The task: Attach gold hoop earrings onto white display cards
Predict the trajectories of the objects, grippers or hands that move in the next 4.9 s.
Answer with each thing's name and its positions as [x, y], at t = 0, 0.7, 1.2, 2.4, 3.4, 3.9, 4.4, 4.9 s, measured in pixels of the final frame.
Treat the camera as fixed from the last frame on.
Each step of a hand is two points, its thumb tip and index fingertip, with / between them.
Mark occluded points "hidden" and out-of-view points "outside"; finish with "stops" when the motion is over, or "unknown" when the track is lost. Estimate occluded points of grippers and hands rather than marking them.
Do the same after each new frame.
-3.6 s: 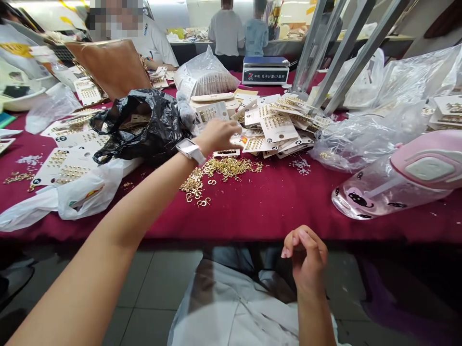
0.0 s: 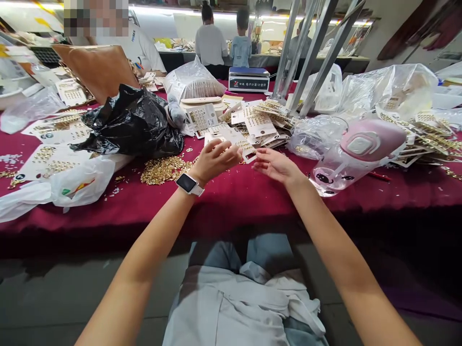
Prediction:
white earring display card: [238, 147] [222, 148] [193, 135] [217, 144] [205, 141] [208, 145] [207, 144] [217, 151]
left hand: [237, 153]/[238, 157] [229, 159]/[236, 133] [171, 120]/[207, 116] [222, 158]/[226, 131] [200, 131]/[213, 124] [205, 137]/[219, 129] [207, 141]/[218, 127] [204, 130]/[226, 138]
right hand: [255, 153]/[258, 150] [239, 149]/[240, 147] [226, 165]/[227, 166] [229, 158]/[229, 155] [225, 173]/[228, 170] [234, 163]/[229, 162] [231, 164]/[232, 164] [227, 157]/[230, 158]

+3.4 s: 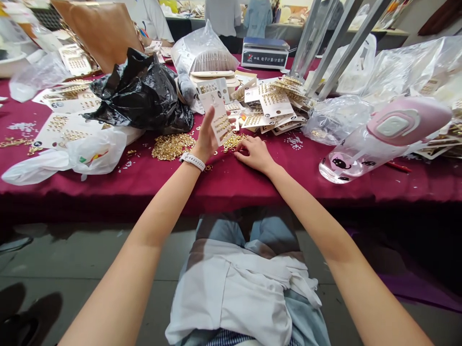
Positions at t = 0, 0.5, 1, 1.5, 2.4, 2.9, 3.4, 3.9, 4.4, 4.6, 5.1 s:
white earring display card: [217, 117] [221, 122] [219, 120] [228, 129] [232, 132] [233, 133] [232, 135] stops
left hand: [213, 104]/[226, 99] [218, 112]/[233, 104] [220, 116]/[232, 102] [217, 104]/[239, 116] [219, 107]/[244, 122] [221, 109]/[245, 127] [224, 110]/[249, 125] [223, 110]/[247, 126] [222, 112]/[245, 119] [225, 114]/[246, 121] [226, 115]/[247, 126]
right hand: [235, 154]/[237, 151] [244, 144]/[239, 143] [241, 145]/[242, 145] [239, 136]/[241, 138] [240, 139]/[240, 141] [241, 142]/[242, 145] [241, 146]/[241, 150] [246, 148]/[243, 150] [237, 148]/[241, 154] [239, 149]/[236, 156] [234, 154]/[229, 159]

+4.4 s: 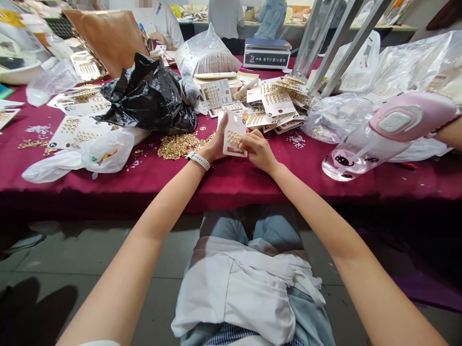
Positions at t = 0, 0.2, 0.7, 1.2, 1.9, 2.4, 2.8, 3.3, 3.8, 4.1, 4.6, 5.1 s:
white earring display card: [235, 135] [235, 136] [235, 137] [231, 128] [226, 123] [225, 124] [223, 121] [214, 111] [223, 119] [230, 121] [233, 128] [233, 131]
left hand: [225, 112]/[247, 119] [228, 114]/[248, 121] [228, 116]/[250, 126] [215, 108]/[243, 117] [204, 105]/[234, 112] [205, 108]/[234, 108] [206, 104]/[227, 102] [204, 103]/[217, 97] [218, 111]/[226, 100] [228, 119]/[234, 105] [233, 126]/[238, 118] [235, 124]/[238, 122]
right hand: [240, 147]/[243, 153] [241, 148]/[239, 155] [237, 153]/[232, 158] [242, 144]/[241, 140] [228, 247]/[220, 260] unknown

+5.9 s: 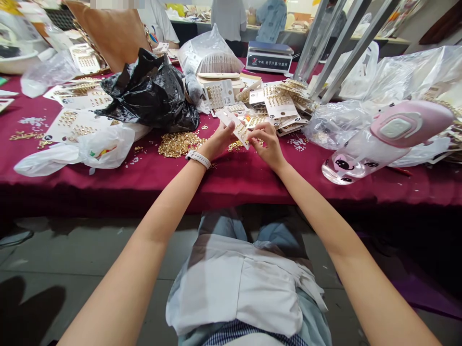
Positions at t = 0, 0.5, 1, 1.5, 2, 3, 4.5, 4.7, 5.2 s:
white earring display card: [235, 128] [233, 124] [218, 118] [232, 124] [237, 128] [239, 126] [238, 119] [248, 125] [280, 145]
left hand: [236, 120]/[241, 117] [238, 124]/[239, 109] [196, 97]/[232, 105] [218, 106]/[242, 106] [230, 115]/[246, 113] [241, 133]/[244, 104] [246, 136]/[239, 101] [257, 148]/[252, 107] [284, 159]/[282, 124]
right hand: [249, 138]/[245, 139] [252, 135]/[247, 134] [260, 152]/[261, 150] [263, 139]/[262, 138] [256, 137]/[254, 136] [254, 136]/[252, 137] [245, 135]/[250, 138] [245, 143]/[247, 142] [262, 161]/[269, 157]

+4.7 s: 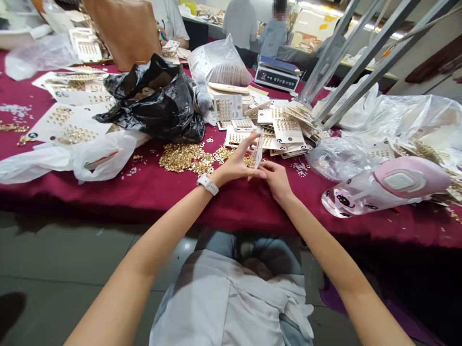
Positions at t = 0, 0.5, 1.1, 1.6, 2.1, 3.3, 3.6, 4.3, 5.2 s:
white earring display card: [259, 151] [290, 176] [290, 178] [294, 178] [290, 179] [280, 184] [274, 189] [279, 184] [281, 186]
left hand: [267, 178]/[265, 133] [293, 191]/[293, 154] [281, 207]/[289, 178] [271, 179]/[273, 176] [270, 180]/[269, 180] [266, 184]/[262, 182] [269, 182]/[264, 183] [268, 182]/[263, 183] [266, 180]/[263, 183]
right hand: [254, 167]/[255, 165] [271, 191]/[278, 187] [282, 180]/[280, 174] [277, 186]/[282, 177] [273, 185]/[276, 178] unknown

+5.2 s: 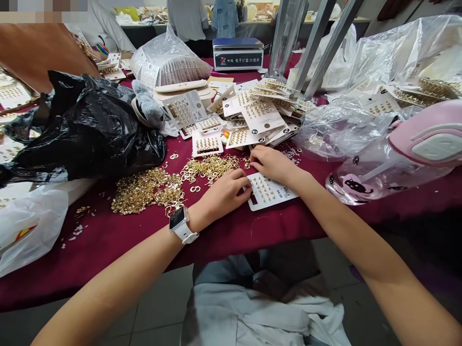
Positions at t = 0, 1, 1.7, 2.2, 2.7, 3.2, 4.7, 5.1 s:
white earring display card: [271, 189] [272, 190] [272, 190] [272, 190] [273, 191] [274, 193] [272, 199] [271, 201]
right hand: [254, 161]/[251, 165] [258, 162]/[254, 166] [256, 164]/[256, 167] [257, 166]/[257, 168] [256, 164]/[253, 167] [254, 183]/[253, 188] [253, 187]/[251, 190] [255, 188]/[254, 191]

